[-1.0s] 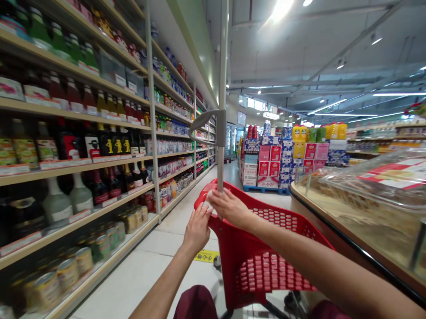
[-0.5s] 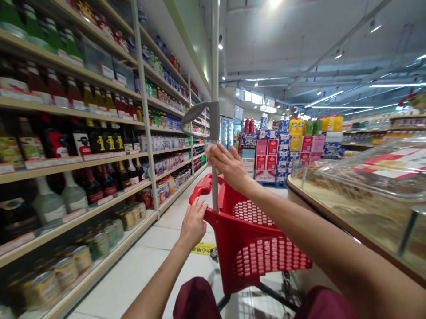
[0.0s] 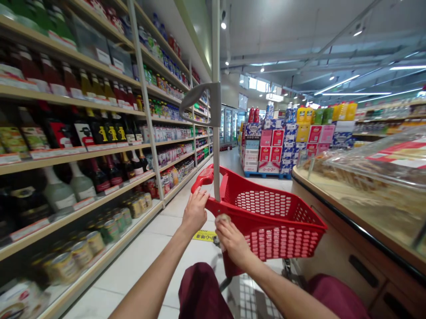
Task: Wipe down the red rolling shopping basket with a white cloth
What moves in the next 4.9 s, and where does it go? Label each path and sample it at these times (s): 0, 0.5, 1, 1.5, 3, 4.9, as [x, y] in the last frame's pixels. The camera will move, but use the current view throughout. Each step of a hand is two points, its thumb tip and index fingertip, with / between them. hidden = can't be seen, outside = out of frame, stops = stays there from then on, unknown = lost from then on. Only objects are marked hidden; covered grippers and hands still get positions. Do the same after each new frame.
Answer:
white cloth: [222, 222] [234, 240] [241, 214] [261, 218] [314, 243] [289, 218]
left hand: [201, 209]/[211, 195] [201, 209]/[211, 194] [219, 207]/[222, 191] [240, 219]/[246, 206] [266, 234]/[271, 217] [253, 230]/[256, 211]
right hand: [222, 238]/[215, 232] [230, 242]/[222, 234] [244, 232]/[237, 221] [263, 234]/[256, 223] [317, 248]/[308, 233] [302, 227]/[293, 213]

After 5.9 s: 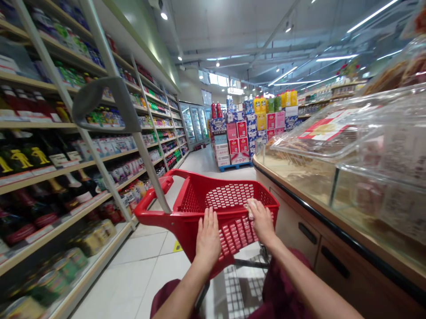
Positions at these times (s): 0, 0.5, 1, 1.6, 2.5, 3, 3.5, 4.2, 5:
white cloth: [250, 206] [233, 210] [273, 204] [245, 207] [236, 209] [203, 214] [161, 178] [146, 193] [171, 231]
red rolling shopping basket: [218, 216] [220, 216] [218, 216] [221, 216] [220, 218] [219, 219] [213, 225] [212, 229] [214, 222]
left hand: [216, 233]/[215, 212] [217, 233]/[216, 213] [216, 234]/[216, 213] [217, 235]/[217, 214] [205, 235]/[204, 213] [155, 226]/[156, 207] [152, 233]/[158, 210] stops
right hand: [255, 216]/[244, 202] [247, 218]/[235, 206] [272, 212]/[264, 201] [253, 216]/[241, 205] [244, 220]/[232, 205] [213, 220]/[201, 207] [172, 190]/[158, 178] [157, 194]/[135, 191] [178, 240]/[164, 235]

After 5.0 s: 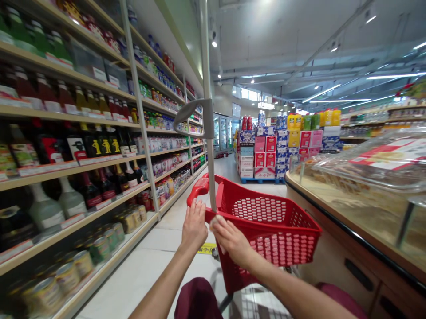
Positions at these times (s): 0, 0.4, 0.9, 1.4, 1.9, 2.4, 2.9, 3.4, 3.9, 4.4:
white cloth: [216, 225] [223, 225] [234, 246] [249, 223] [272, 233] [293, 237] [307, 226] [320, 248] [287, 221] [287, 223]
left hand: [201, 223]/[206, 204] [201, 223]/[206, 204] [200, 222]/[206, 203] [226, 224]/[231, 207] [231, 228]/[235, 212] stops
right hand: [221, 235]/[211, 227] [225, 240]/[217, 232] [233, 249]/[225, 239] [256, 242]/[247, 230] [276, 246]/[268, 234] [297, 246]/[287, 233] [312, 248]/[304, 232] [327, 251]/[313, 235] [302, 232]/[289, 219] [295, 233]/[282, 218]

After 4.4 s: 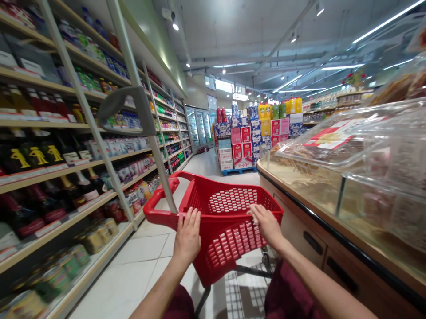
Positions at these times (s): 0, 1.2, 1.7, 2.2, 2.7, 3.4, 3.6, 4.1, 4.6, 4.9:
white cloth: [253, 212] [232, 215] [255, 213] [239, 216] [230, 215] [177, 219] [186, 215] [166, 206] [152, 154] [161, 196]
red rolling shopping basket: [220, 220] [219, 223] [219, 224] [219, 224] [218, 225] [217, 225] [216, 226] [217, 231] stops
left hand: [196, 232]/[200, 212] [197, 235]/[200, 214] [198, 235]/[200, 214] [198, 235]/[200, 214] [178, 231]/[179, 210] [167, 229]/[168, 210] [166, 230]/[169, 210] stops
right hand: [260, 220]/[249, 208] [242, 224]/[229, 210] [265, 218]/[252, 207] [248, 223]/[234, 210] [234, 222]/[223, 209] [187, 229]/[177, 216] [191, 219]/[180, 210] [174, 212]/[159, 207] [167, 179]/[150, 170] [171, 199]/[155, 194]

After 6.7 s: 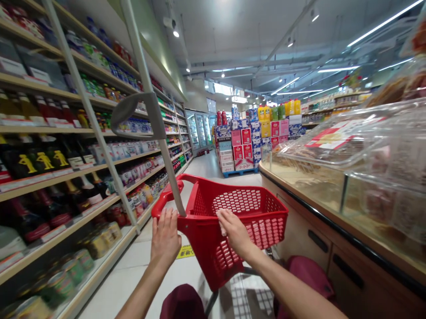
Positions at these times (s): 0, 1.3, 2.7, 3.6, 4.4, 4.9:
white cloth: [221, 217] [255, 211] [233, 209] [210, 200] [245, 192] [253, 189]
red rolling shopping basket: [226, 223] [226, 223] [214, 218] [212, 219] [216, 216] [212, 218]
left hand: [177, 233]/[178, 211] [198, 232]/[201, 213] [171, 226]/[175, 209] [197, 221]/[199, 209] [208, 207]/[207, 197] [202, 215]/[202, 199]
right hand: [234, 224]/[223, 212] [262, 220]/[252, 207] [239, 211]/[228, 202] [218, 204]/[206, 200] [243, 194]/[233, 188] [250, 193]/[241, 185]

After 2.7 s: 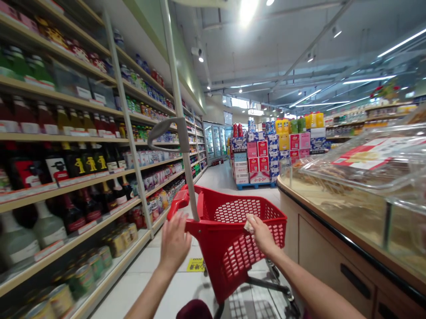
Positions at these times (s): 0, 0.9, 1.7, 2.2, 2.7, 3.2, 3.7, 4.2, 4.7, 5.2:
white cloth: [249, 225] [227, 213] [263, 208] [272, 206] [258, 207] [237, 212] [244, 212] [207, 217] [191, 219] [189, 220]
left hand: [188, 234]/[192, 218] [213, 233]/[215, 220] [224, 220]/[224, 209] [218, 227]/[218, 210] [213, 231]/[216, 212] [220, 220]/[223, 206] [246, 220]/[246, 205] [204, 220]/[210, 209] [191, 224]/[199, 213] [185, 227]/[193, 213]
right hand: [255, 228]/[244, 216] [235, 218]/[223, 212] [261, 210]/[251, 203] [269, 210]/[259, 200] [261, 213]/[249, 202] [242, 216]/[237, 202] [251, 212]/[244, 205] [255, 212]/[251, 200] [254, 219]/[250, 206] [256, 220]/[251, 208]

